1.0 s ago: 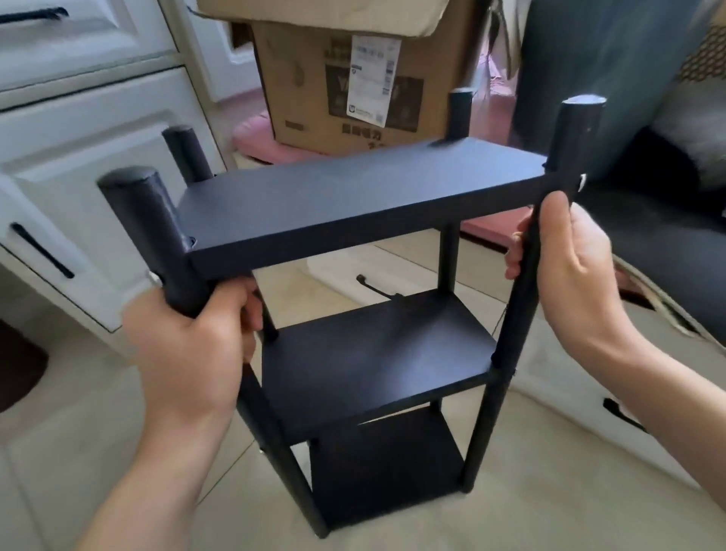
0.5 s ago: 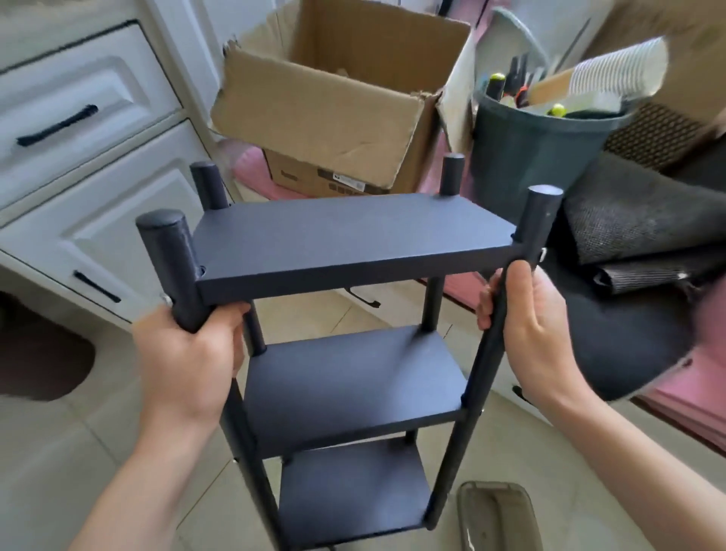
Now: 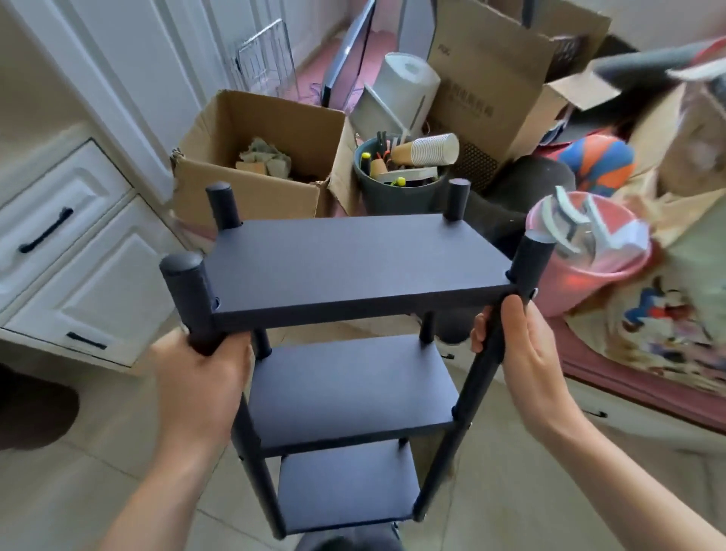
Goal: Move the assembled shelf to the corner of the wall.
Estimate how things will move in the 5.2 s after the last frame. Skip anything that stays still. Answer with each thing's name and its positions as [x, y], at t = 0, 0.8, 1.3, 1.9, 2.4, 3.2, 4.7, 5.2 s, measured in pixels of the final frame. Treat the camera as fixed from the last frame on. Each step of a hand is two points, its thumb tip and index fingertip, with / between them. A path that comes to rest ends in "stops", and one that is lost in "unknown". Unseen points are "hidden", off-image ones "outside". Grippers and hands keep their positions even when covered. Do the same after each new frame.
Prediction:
black three-tier shelf: [354, 341] outside outside outside outside outside outside outside
left hand: [243, 331]/[225, 359] outside outside outside outside outside outside outside

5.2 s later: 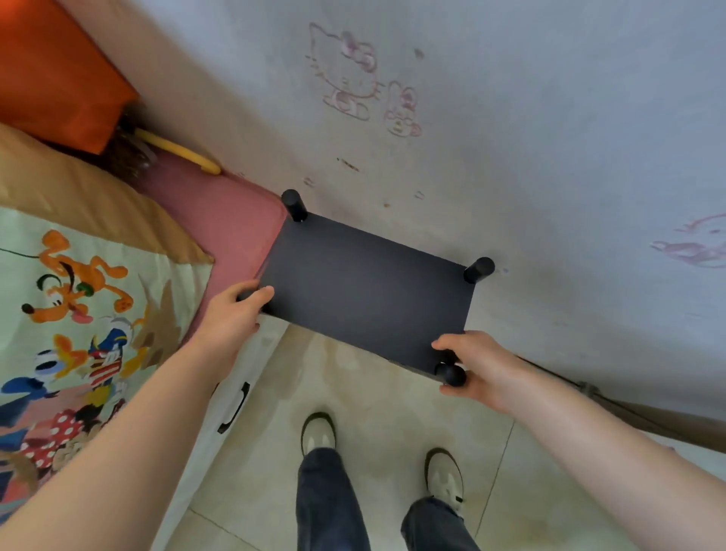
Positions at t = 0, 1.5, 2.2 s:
left hand: [271, 287]/[262, 281] [274, 286]/[265, 264] [265, 339]/[267, 291]
right hand: [432, 345]/[435, 342] [454, 324]/[445, 330] [440, 360]/[434, 376]

